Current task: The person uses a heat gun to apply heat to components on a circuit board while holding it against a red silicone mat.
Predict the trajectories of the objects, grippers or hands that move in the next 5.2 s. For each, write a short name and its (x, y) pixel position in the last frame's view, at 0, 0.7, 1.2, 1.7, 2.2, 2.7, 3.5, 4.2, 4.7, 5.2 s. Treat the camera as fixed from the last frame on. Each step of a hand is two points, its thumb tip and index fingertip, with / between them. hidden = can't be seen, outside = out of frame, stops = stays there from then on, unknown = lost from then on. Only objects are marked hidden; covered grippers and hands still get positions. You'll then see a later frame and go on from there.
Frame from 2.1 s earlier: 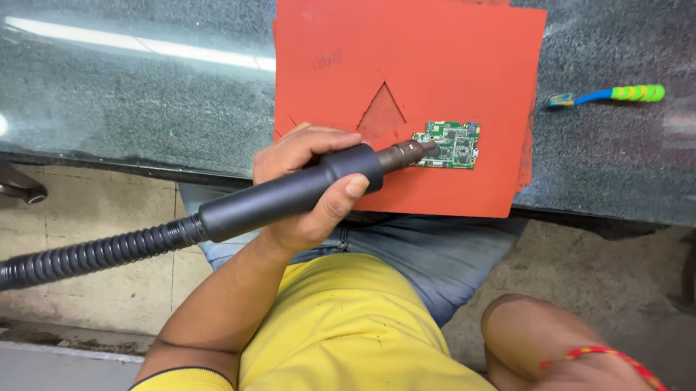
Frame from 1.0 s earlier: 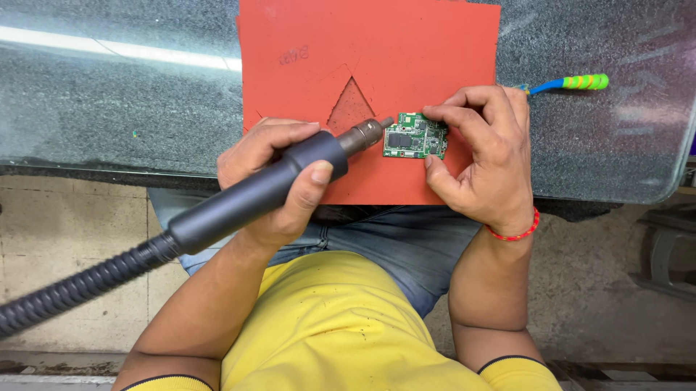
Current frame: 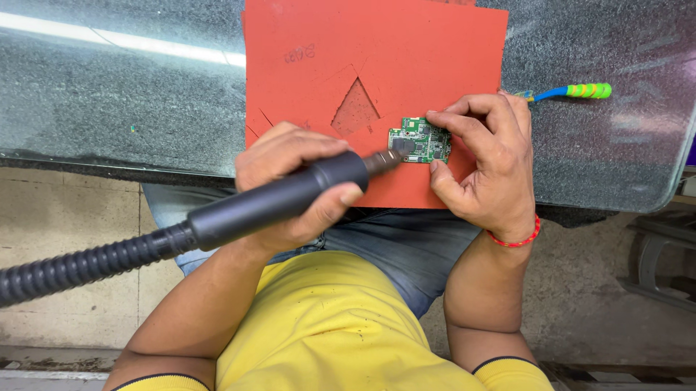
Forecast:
black hot air gun with hose: (288, 198) (285, 184) (297, 192) (311, 192) (298, 178) (294, 195) (307, 190) (301, 188) (280, 180) (287, 193)
small green circuit board: (420, 142) (420, 140) (421, 142) (418, 141) (419, 138) (426, 141) (442, 141) (433, 140) stops
left hand: (359, 190)/(339, 147) (362, 181)/(339, 135) (371, 191)/(344, 142) (375, 186)/(348, 137) (369, 184)/(343, 129) (369, 204)/(352, 150) (369, 187)/(348, 141) (362, 185)/(341, 136) (347, 178)/(331, 134) (355, 181)/(338, 138)
right hand: (435, 163)/(435, 120) (435, 162)/(434, 120) (436, 162)/(437, 124) (431, 163)/(438, 124) (438, 164)/(438, 124) (440, 162)/(441, 121) stops

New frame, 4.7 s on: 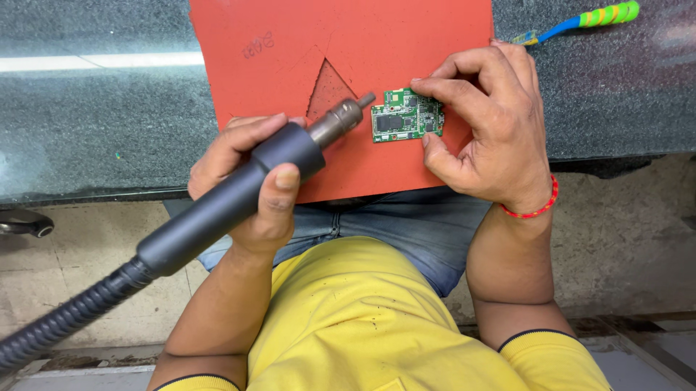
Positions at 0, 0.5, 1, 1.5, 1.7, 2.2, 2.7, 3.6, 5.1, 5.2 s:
black hot air gun with hose: (241, 193) (253, 204) (265, 209) (250, 191) (257, 205) (260, 196) (265, 196) (260, 200) (258, 205) (269, 204)
left hand: (310, 180)/(292, 132) (319, 180)/(301, 135) (322, 190)/(302, 137) (319, 172)/(292, 122) (331, 184)/(302, 135) (330, 173)/(299, 127) (337, 178)/(305, 138) (328, 166)/(298, 133) (328, 173)/(299, 141) (336, 176)/(305, 140)

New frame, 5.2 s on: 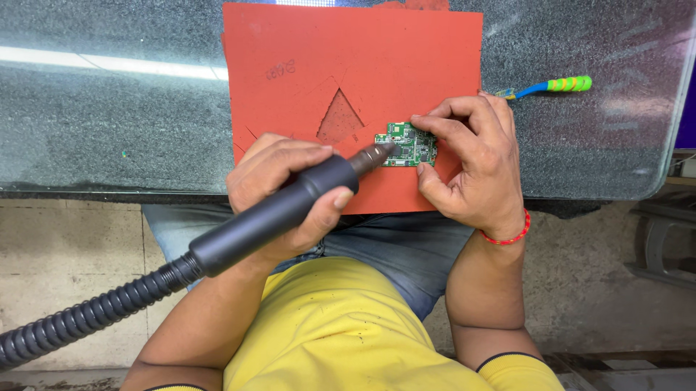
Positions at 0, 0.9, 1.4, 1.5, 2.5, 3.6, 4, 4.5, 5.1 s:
black hot air gun with hose: (283, 212) (290, 208) (297, 213) (290, 221) (292, 209) (288, 222) (289, 220) (279, 222) (281, 207)
left hand: (347, 192)/(322, 158) (356, 195)/(330, 154) (364, 204)/(337, 160) (362, 210)/(335, 165) (363, 201)/(333, 155) (359, 212)/(333, 166) (355, 207)/(329, 166) (343, 202)/(322, 166) (343, 187)/(318, 156)

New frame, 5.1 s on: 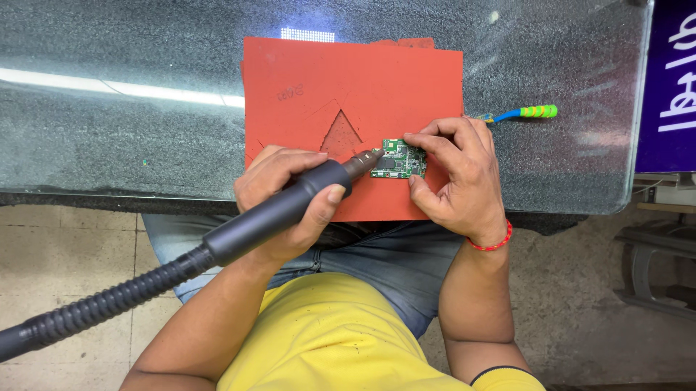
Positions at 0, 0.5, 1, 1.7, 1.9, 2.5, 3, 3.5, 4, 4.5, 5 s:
black hot air gun with hose: (287, 207) (292, 213) (279, 220) (284, 220) (292, 207) (281, 213) (298, 210) (287, 209) (306, 215) (296, 206) (294, 203)
left hand: (343, 190)/(321, 163) (346, 196)/(324, 168) (339, 195)/(318, 168) (344, 199)/(322, 172) (347, 193)/(324, 162) (342, 192)/(320, 167) (354, 197)/(330, 161) (351, 193)/(329, 160) (362, 205)/(337, 163) (355, 195)/(326, 158) (356, 194)/(330, 156)
right hand: (415, 178)/(410, 140) (415, 178)/(411, 140) (414, 177)/(411, 138) (413, 177)/(410, 138) (414, 177)/(410, 138) (415, 176)/(411, 138) (414, 177)/(411, 137) (414, 176)/(411, 136) (415, 177)/(412, 137) (413, 171)/(414, 134) (389, 181)/(412, 131)

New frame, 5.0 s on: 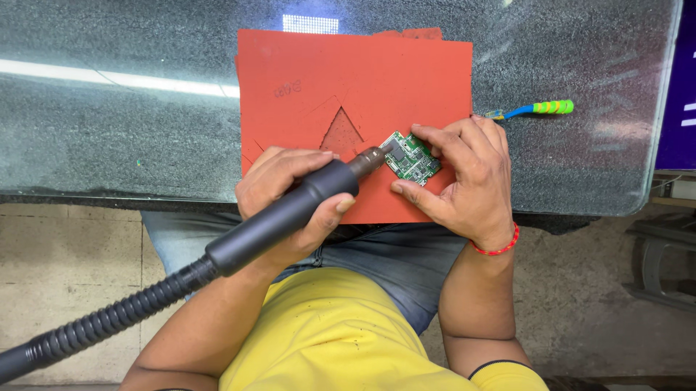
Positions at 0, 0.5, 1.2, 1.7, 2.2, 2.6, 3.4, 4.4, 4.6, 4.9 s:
black hot air gun with hose: (291, 212) (296, 223) (278, 210) (282, 217) (290, 225) (284, 216) (283, 222) (278, 216) (275, 205) (287, 212)
left hand: (357, 202)/(329, 162) (362, 214)/(335, 171) (341, 199)/(318, 159) (351, 210)/(326, 167) (353, 216)/(328, 174) (350, 206)/(325, 167) (349, 210)/(329, 172) (328, 216)/(319, 170) (330, 202)/(319, 162) (348, 212)/(330, 168)
right hand: (393, 185)/(417, 133) (415, 176)/(415, 132) (404, 183)/(410, 137) (405, 183)/(411, 138) (404, 183)/(410, 138) (403, 184)/(409, 139) (408, 187)/(408, 144) stops

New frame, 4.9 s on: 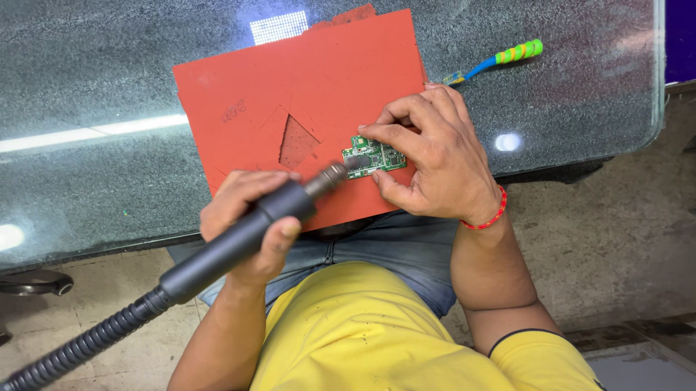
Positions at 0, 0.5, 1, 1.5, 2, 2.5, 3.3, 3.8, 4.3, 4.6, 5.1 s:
black hot air gun with hose: (247, 235) (250, 238) (256, 229) (258, 221) (258, 230) (253, 243) (255, 241) (263, 243) (258, 234) (262, 238) (249, 239)
left hand: (306, 222)/(285, 179) (304, 226)/(287, 182) (312, 210)/(284, 173) (319, 205)/(285, 165) (323, 223)/(289, 176) (318, 230)/(291, 185) (319, 228)/(291, 186) (320, 227)/(291, 184) (315, 220)/(284, 179) (320, 223)/(288, 183) (311, 219)/(279, 181)

